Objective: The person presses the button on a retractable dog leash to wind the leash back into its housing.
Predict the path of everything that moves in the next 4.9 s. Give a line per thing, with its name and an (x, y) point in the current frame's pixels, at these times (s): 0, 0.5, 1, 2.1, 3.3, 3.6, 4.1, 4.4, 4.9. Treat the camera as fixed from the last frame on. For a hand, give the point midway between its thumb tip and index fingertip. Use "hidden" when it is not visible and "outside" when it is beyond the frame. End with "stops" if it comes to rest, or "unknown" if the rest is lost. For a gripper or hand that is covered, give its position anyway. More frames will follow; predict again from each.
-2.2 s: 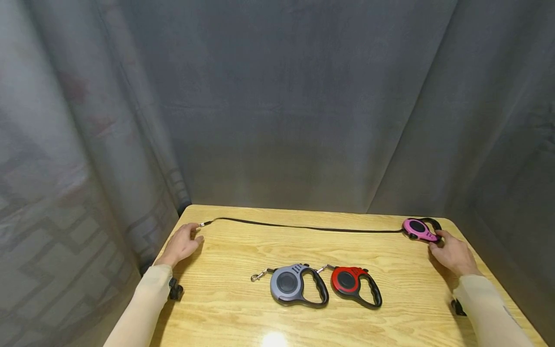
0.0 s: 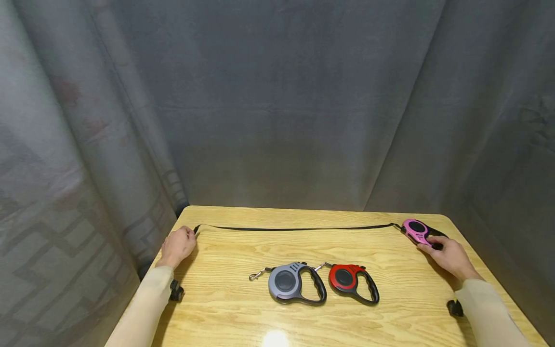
left hand: (190, 236) (190, 243) (181, 244) (177, 240) (183, 235) stops
right hand: (432, 244) (437, 246) (439, 246) (442, 245) (443, 245) (440, 247) (441, 248) (441, 248) (437, 245)

